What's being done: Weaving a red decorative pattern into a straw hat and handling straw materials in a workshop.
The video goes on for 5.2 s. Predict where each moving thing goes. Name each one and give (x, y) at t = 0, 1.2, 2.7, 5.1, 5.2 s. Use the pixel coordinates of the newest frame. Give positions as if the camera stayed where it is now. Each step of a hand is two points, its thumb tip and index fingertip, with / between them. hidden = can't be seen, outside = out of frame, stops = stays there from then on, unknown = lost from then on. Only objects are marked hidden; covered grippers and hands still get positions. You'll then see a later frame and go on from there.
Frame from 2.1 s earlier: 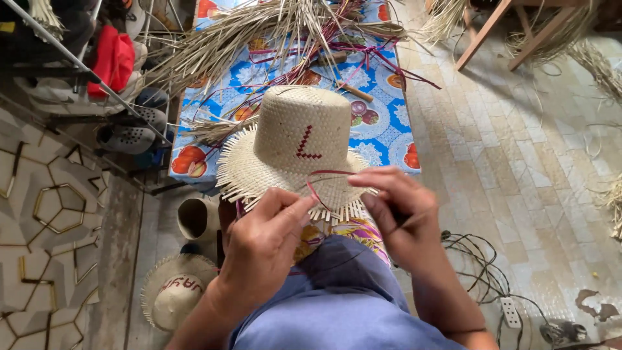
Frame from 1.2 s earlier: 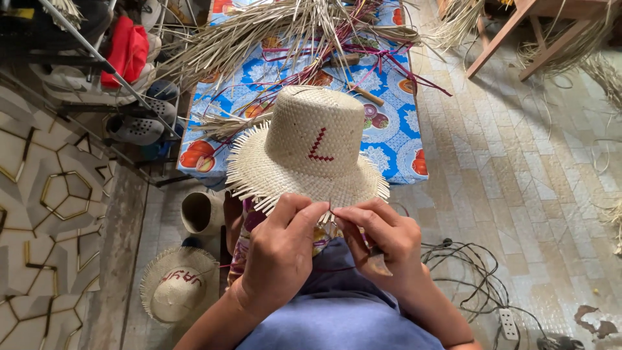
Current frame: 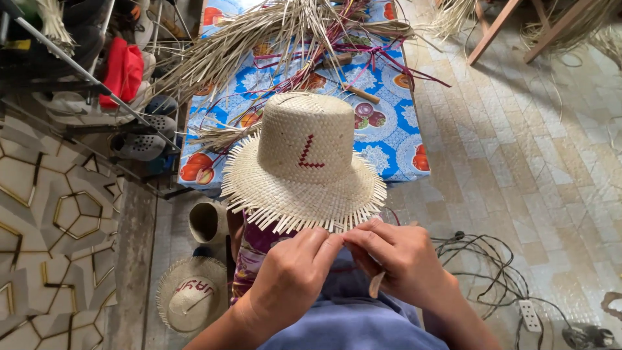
dark curved knife: (376, 281) (414, 261) (344, 273) (541, 209) (492, 235)
long red straw strip: (387, 211) (345, 247) (339, 162) (291, 241) (291, 241)
left hand: (335, 244)/(338, 242) (336, 251)/(344, 238) (289, 246)/(301, 260) (109, 201)/(102, 202) (203, 285)/(201, 279)
right hand: (354, 243)/(344, 236) (374, 258)/(360, 251) (358, 283)/(351, 302) (521, 223)/(510, 205) (426, 249)/(421, 215)

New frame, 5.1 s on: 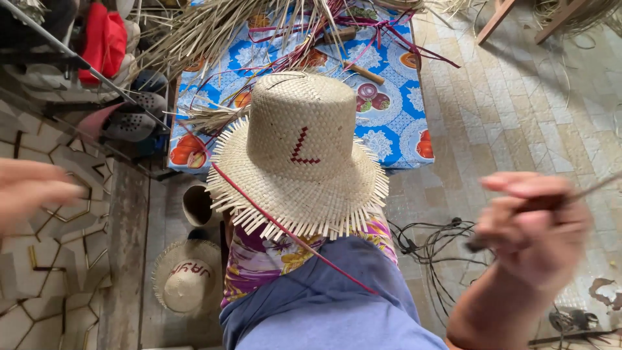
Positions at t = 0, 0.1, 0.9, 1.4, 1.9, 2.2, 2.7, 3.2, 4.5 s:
dark curved knife: (554, 202) (502, 231) (455, 275) (405, 225) (462, 199) (430, 183) (431, 167) (410, 197) (428, 200)
long red straw strip: (287, 231) (287, 231) (326, 222) (349, 217) (389, 207) (382, 195) (370, 175) (388, 166) (382, 155)
curved metal needle: hidden hidden hidden hidden (382, 183) (366, 180) (350, 173) (339, 166) (344, 168)
left hand: (82, 184)/(75, 184) (187, 274)/(185, 269) (328, 217)/(324, 223) (346, 216)/(335, 231) (299, 240)/(302, 231) (258, 238)/(268, 229) (293, 217)/(299, 210) (283, 184)/(293, 180) (286, 174)/(290, 174)
right hand: (531, 216)/(519, 196) (427, 244)/(424, 207) (400, 222)/(394, 203) (356, 219)/(349, 216) (417, 195)/(409, 195) (383, 183)/(380, 184) (386, 166)/(395, 171) (369, 169)/(385, 184) (376, 172)/(393, 182)

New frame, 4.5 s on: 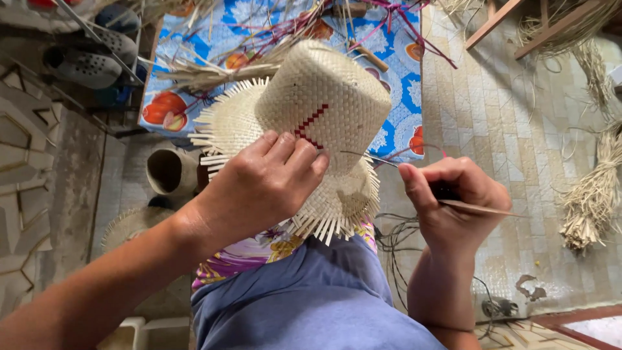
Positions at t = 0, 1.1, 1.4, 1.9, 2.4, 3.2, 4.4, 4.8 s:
dark curved knife: (459, 203) (450, 130) (469, 174) (426, 204) (435, 131) (373, 142) (377, 143) (373, 138)
long red straw strip: (413, 149) (384, 133) (400, 140) (405, 153) (387, 131) (354, 135) (318, 151) (284, 164)
curved metal needle: (369, 157) (369, 141) (369, 151) (360, 155) (355, 145) (316, 151) hidden hidden
left hand: (313, 156)/(316, 156) (312, 153)/(307, 161) (313, 156)/(311, 160) (310, 159)/(308, 162) (305, 158)/(301, 165) (316, 172)/(296, 151) (297, 164)/(283, 169) (226, 192)/(204, 207)
right hand: (405, 166)/(422, 180) (392, 130)/(404, 142) (406, 151)/(423, 167) (392, 164)/(405, 183) (378, 135)/(391, 145) (335, 149)/(355, 157) (347, 145)/(348, 143) (349, 139)/(352, 143)

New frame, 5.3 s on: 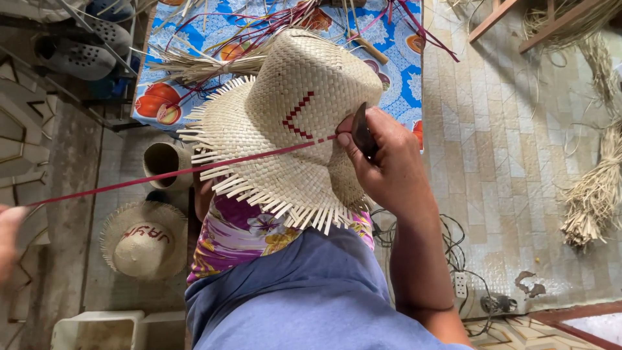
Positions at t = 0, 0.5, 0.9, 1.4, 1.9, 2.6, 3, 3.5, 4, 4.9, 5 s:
dark curved knife: (363, 132) (347, 134) (366, 134) (361, 130) (365, 131) (352, 129) (359, 126) (361, 122) stops
long red straw strip: (185, 172) (206, 167) (310, 105) (262, 166) (294, 97) (128, 139) (260, 100) (274, 158) (239, 98) (231, 92) (232, 92)
curved metal needle: hidden hidden (308, 147) (308, 147) (308, 148) (279, 144) (306, 145) (233, 160) (301, 142) stops
right hand: (342, 136)/(358, 145) (324, 141)/(352, 143) (339, 139)/(354, 151) (337, 140)/(352, 149) (343, 139)/(347, 146) (328, 145)/(353, 149) (336, 143)/(344, 150) (341, 139)/(341, 145) (339, 142)/(351, 152) (345, 139)/(349, 145) (344, 139)/(348, 145)

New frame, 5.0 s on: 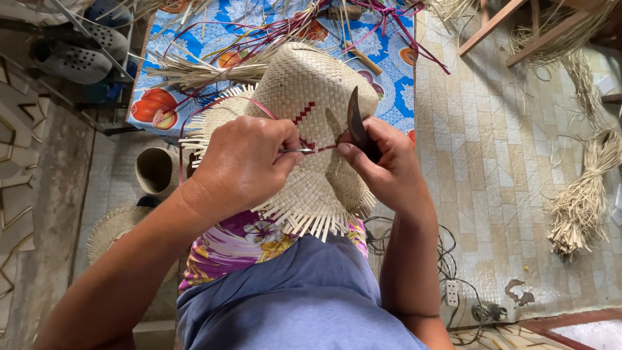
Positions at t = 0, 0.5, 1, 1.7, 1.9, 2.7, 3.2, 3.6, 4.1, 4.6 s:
long red straw strip: (233, 98) (238, 96) (240, 98) (260, 122) (255, 117) (246, 115) (236, 112) (251, 110) (245, 109) (245, 109)
curved metal needle: (295, 150) (291, 151) (284, 153) (266, 160) (266, 159) (275, 162) hidden hidden hidden hidden
left hand: (295, 158)/(291, 156) (292, 159)/(286, 153) (283, 160)/(277, 160) (267, 167)/(261, 168) (275, 168)/(271, 162) (283, 165)/(276, 164) (305, 153)/(298, 159) (283, 162)/(276, 164) (301, 153)/(295, 162) (301, 153)/(293, 166)

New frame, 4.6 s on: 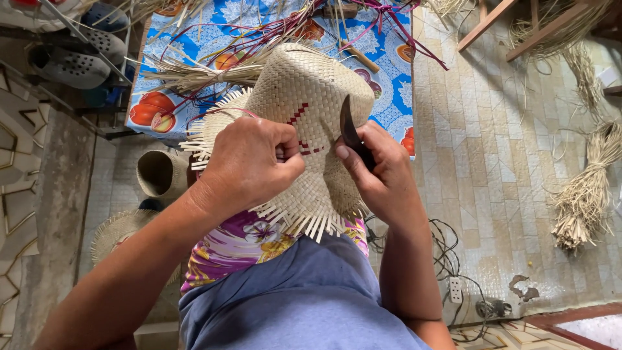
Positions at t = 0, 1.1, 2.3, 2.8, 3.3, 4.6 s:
dark curved knife: (352, 135) (328, 169) (376, 203) (395, 190) (393, 231) hidden
long red straw strip: (238, 110) (233, 114) (257, 146) (276, 135) (262, 129) hidden
curved metal needle: hidden hidden (350, 204) (352, 182) hidden hidden
left hand: (295, 153)/(288, 166) (307, 159)/(293, 162) (326, 212)/(342, 204) (330, 187)/(343, 183) (327, 177)/(344, 178) (323, 227)/(358, 223)
right hand: (340, 143)/(339, 149) (348, 190)/(329, 157) (361, 208)/(336, 185) (358, 193)/(350, 178) (345, 190)/(347, 187) unknown

